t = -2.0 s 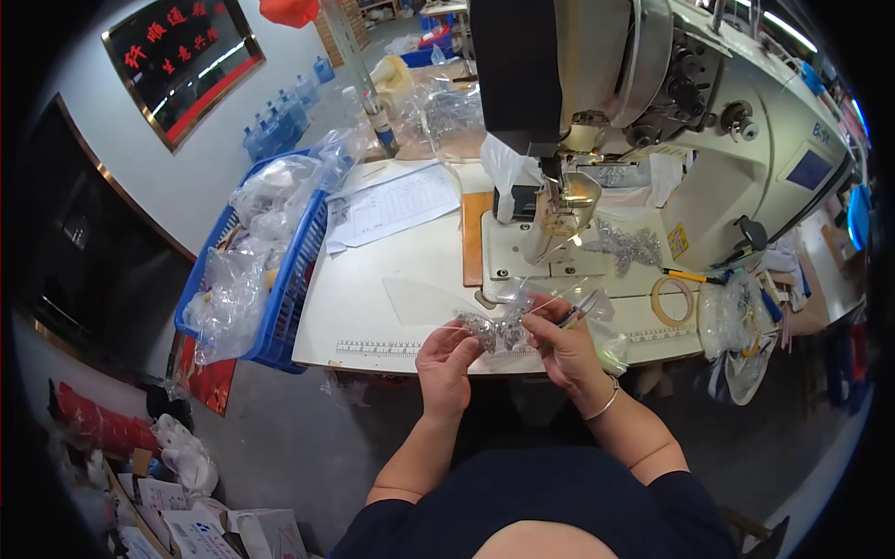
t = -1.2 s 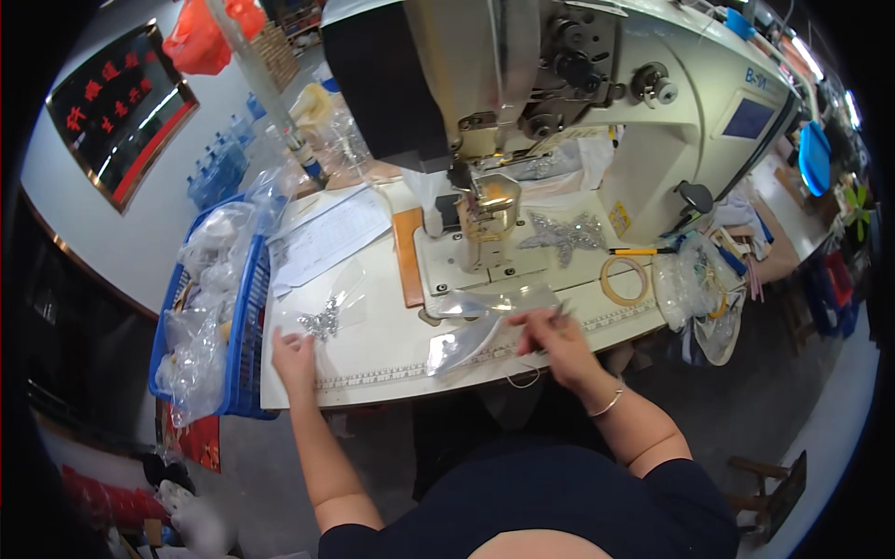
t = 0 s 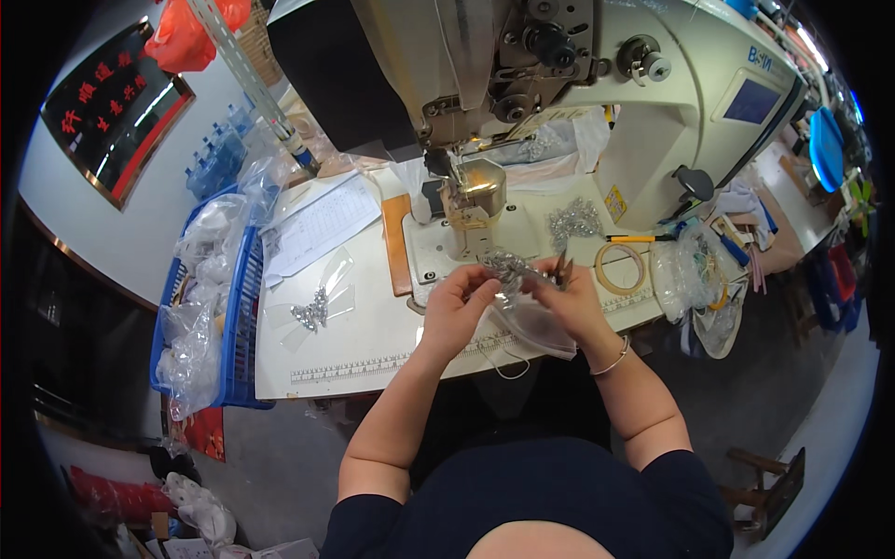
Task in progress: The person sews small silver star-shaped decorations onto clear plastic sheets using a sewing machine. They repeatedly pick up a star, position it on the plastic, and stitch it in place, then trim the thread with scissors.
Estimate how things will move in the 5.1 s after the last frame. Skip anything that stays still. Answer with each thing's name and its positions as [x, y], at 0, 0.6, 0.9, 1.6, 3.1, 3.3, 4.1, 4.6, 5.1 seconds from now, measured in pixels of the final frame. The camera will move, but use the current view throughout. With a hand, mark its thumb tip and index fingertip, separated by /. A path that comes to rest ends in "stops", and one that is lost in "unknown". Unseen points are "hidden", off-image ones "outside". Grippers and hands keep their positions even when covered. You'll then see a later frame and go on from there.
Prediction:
silver star-shaped decoration: [510, 271] [553, 272] [591, 279] [596, 281] [511, 287] [507, 284] [492, 308] [486, 321] [488, 321]
thread snips: [562, 271] [593, 253] [631, 259] [639, 270] [554, 273] [557, 269] [535, 280] stops
clear plastic sheet: hidden [507, 300] [506, 302] [504, 299] [394, 366] [398, 411] [493, 343] stops
left hand: [496, 288]/[489, 276] [487, 287]/[481, 269] [489, 302]/[483, 285] [486, 298]/[481, 281] [373, 328]/[379, 314] [392, 344]/[406, 328] [481, 331]/[484, 307] [474, 320]/[476, 300] [473, 317]/[475, 291]
right hand: [526, 281]/[523, 272] [561, 258]/[568, 247] [601, 264]/[606, 262] [612, 266]/[612, 265] [535, 267]/[525, 273] [531, 272]/[524, 275] [502, 295]/[499, 294] stops

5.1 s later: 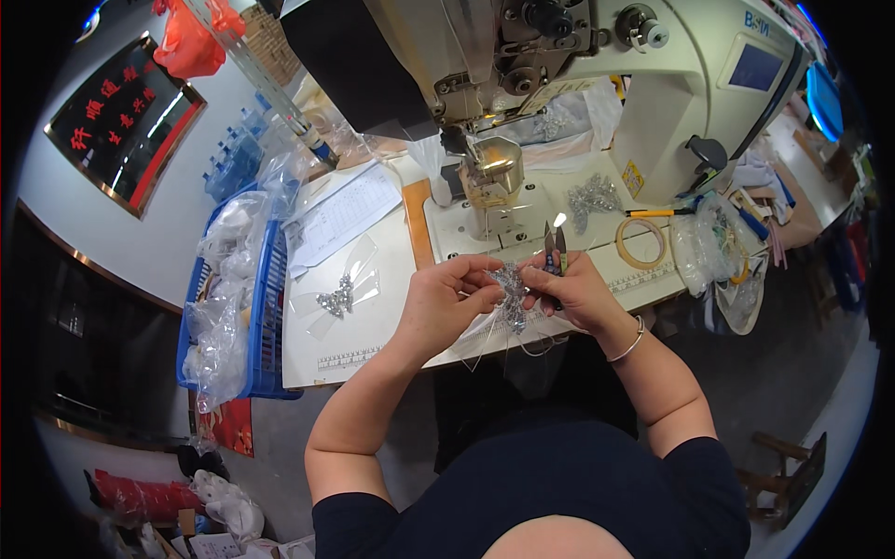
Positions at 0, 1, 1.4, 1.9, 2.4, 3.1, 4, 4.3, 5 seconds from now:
silver star-shaped decoration: [512, 296] [515, 299] [513, 302] [512, 306] [480, 290] [476, 304] [482, 312] [492, 319] [491, 303]
thread snips: [554, 256] [553, 256] [546, 255] [539, 266] [545, 241] [565, 254] [518, 294] [523, 298] [528, 286]
clear plastic sheet: [515, 324] [518, 326] [515, 328] [515, 328] [485, 287] [477, 286] [486, 304] [494, 310] [492, 295]
left hand: [498, 292]/[499, 267] [505, 298]/[506, 271] [500, 301]/[501, 275] [501, 314]/[502, 275] [478, 305]/[468, 306] [475, 321]/[468, 305] [439, 324]/[445, 275] [458, 316]/[459, 289] [413, 358]/[458, 288]
right hand: [524, 274]/[519, 273] [529, 274]/[521, 279] [524, 276]/[518, 282] [520, 287]/[517, 290] [530, 263]/[523, 261] [545, 292]/[551, 269] [506, 320]/[511, 306] [517, 327]/[519, 312] [510, 313]/[510, 298]

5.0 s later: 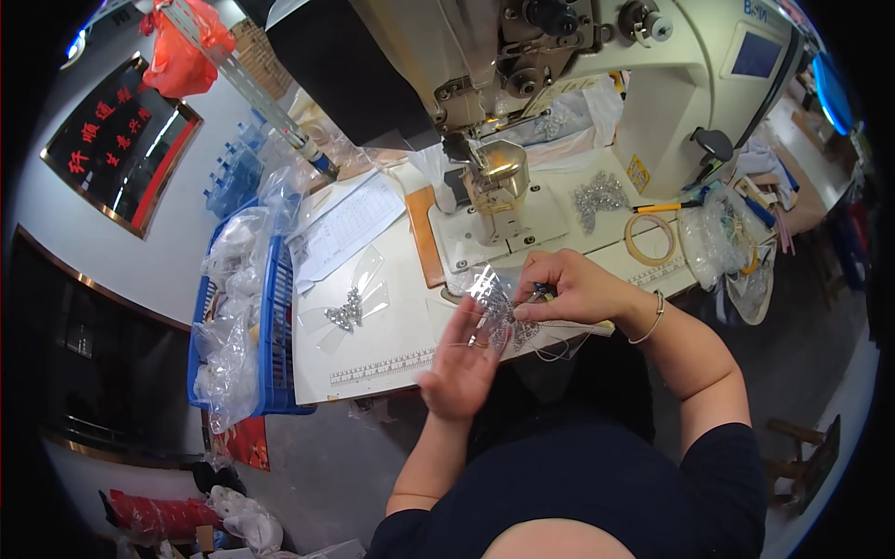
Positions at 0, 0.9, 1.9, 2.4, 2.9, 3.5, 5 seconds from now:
silver star-shaped decoration: [503, 312] [495, 310] [503, 318] [483, 309] [459, 297] [454, 299] [517, 328]
thread snips: [540, 292] [534, 310] [584, 282] [610, 267] stops
clear plastic sheet: [503, 303] [499, 305] [509, 309] [488, 298] [465, 286] [456, 288] [523, 323]
left hand: [427, 373]/[468, 297] [497, 327]/[485, 307] [495, 327]/[490, 296] [480, 323]/[462, 295] [452, 308]/[432, 290] [449, 312]/[431, 296] [513, 328]/[504, 300]
right hand: [523, 321]/[521, 305] [513, 326]/[517, 316] [557, 267]/[542, 238] [525, 272]/[488, 267] [542, 301]/[524, 277] [537, 291]/[522, 280] [529, 306]/[526, 298]

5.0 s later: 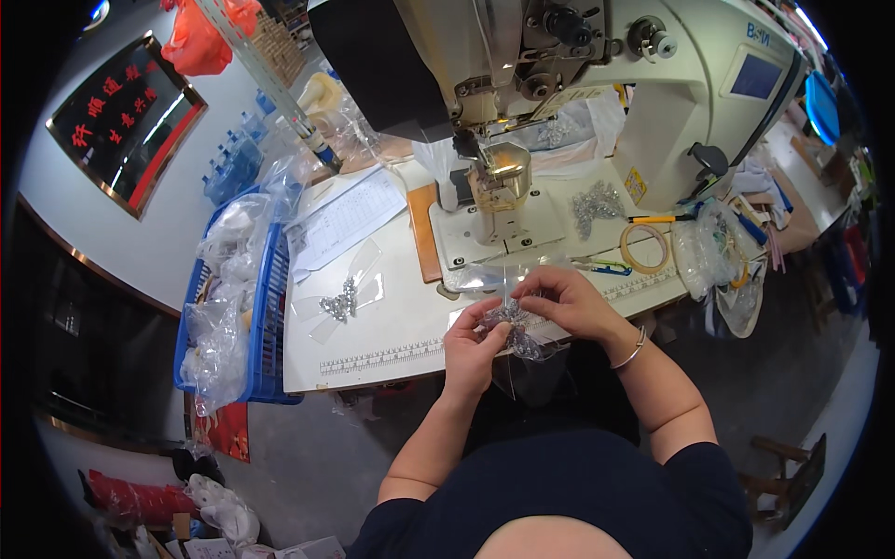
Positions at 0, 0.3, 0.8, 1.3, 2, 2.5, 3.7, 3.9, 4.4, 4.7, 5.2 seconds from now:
silver star-shaped decoration: [510, 326] [519, 331] [517, 332] [514, 327] [512, 328] [512, 332] [499, 236] [489, 219] [489, 212] [481, 197] [476, 187]
clear plastic sheet: [517, 321] [524, 327] [524, 329] [523, 328] [520, 328] [518, 332] [504, 239] [494, 222] [490, 218] [476, 200] [473, 192]
left hand: [507, 325]/[499, 298] [515, 332]/[507, 302] [512, 332]/[504, 300] [509, 332]/[497, 299] [510, 330]/[499, 298] [513, 332]/[507, 288] [449, 254]/[495, 213] [487, 247]/[488, 186] [479, 211]/[482, 199] [475, 181]/[478, 186] [470, 169]/[470, 164]
right hand: [524, 304]/[521, 297] [527, 310]/[523, 303] [548, 329]/[522, 296] [517, 323]/[509, 305] [518, 304]/[512, 306] [536, 317]/[535, 291] [520, 217]/[529, 221] [511, 199]/[523, 203] [511, 198]/[521, 202] [505, 173]/[516, 182] [499, 163]/[512, 174]

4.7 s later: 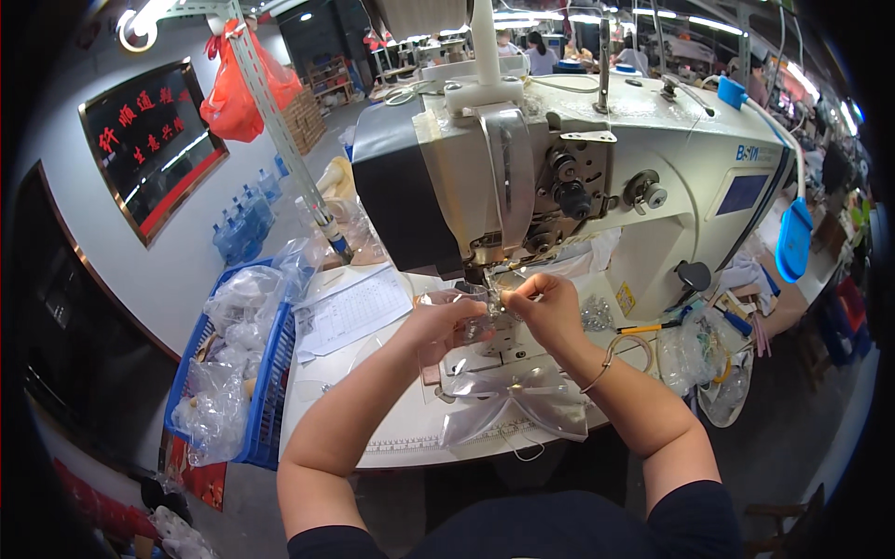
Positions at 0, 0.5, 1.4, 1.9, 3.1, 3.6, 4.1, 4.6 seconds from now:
silver star-shaped decoration: [482, 316] [479, 306] [484, 302] [483, 306] [490, 391] [505, 414] [505, 440] [508, 438]
thread snips: hidden hidden hidden hidden [592, 371] [587, 393] [536, 419] [531, 418]
clear plastic sheet: [478, 319] [476, 310] [481, 308] [480, 311] [482, 396] [505, 417] [505, 434] [506, 435]
left hand: [479, 302]/[481, 305] [475, 291]/[476, 285] [474, 293]/[473, 288] [468, 292]/[467, 282] [472, 410]/[468, 383] [484, 442]/[499, 439] [497, 464]/[505, 464] [494, 460]/[502, 462]
right hand: [506, 295]/[516, 303] [502, 285]/[512, 295] [511, 281]/[520, 291] [505, 281]/[523, 292] [602, 372]/[600, 366] [583, 404]/[585, 376] [547, 437]/[541, 417] [541, 431]/[542, 409]

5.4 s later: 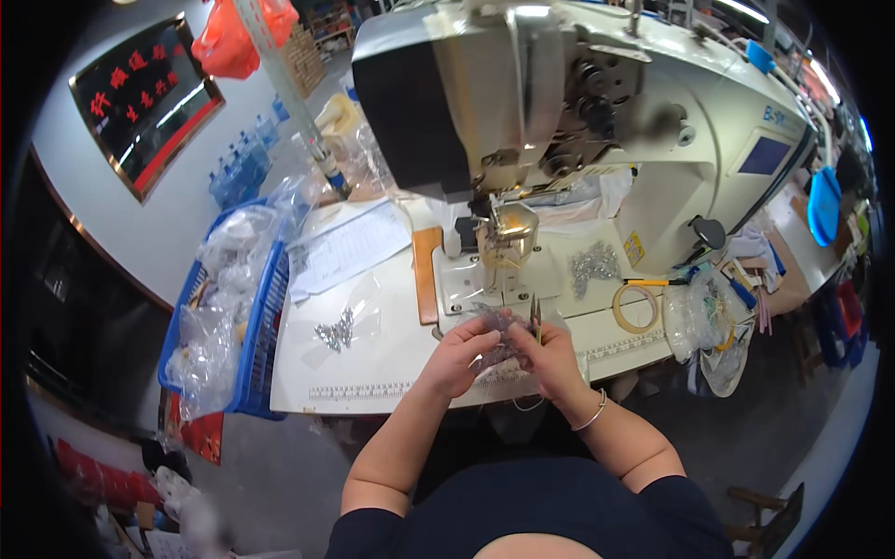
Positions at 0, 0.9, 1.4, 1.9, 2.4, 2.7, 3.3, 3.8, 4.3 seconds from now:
silver star-shaped decoration: [501, 338] [519, 325] [493, 340] [501, 353] [503, 357] [493, 352] [496, 352] [495, 357] [478, 359]
thread snips: [536, 321] [595, 297] stops
clear plastic sheet: [501, 338] [514, 325] [505, 328] [499, 344] [501, 347] [490, 338] [493, 341] [495, 348] [486, 340]
left hand: [495, 331]/[508, 312] [476, 361]/[484, 330] [474, 352]/[469, 321] [475, 347]/[497, 329] [472, 346]/[496, 331] [484, 357]/[480, 328] [471, 359]/[477, 327] [488, 362]/[485, 336] [466, 367]/[462, 340]
right hand: [513, 328]/[509, 334] [551, 319]/[532, 305] [547, 328]/[549, 303] [497, 351]/[495, 313] [492, 346]/[500, 315] [497, 336]/[505, 300] [511, 362]/[503, 333] [509, 365]/[505, 338] [502, 335]/[507, 313]

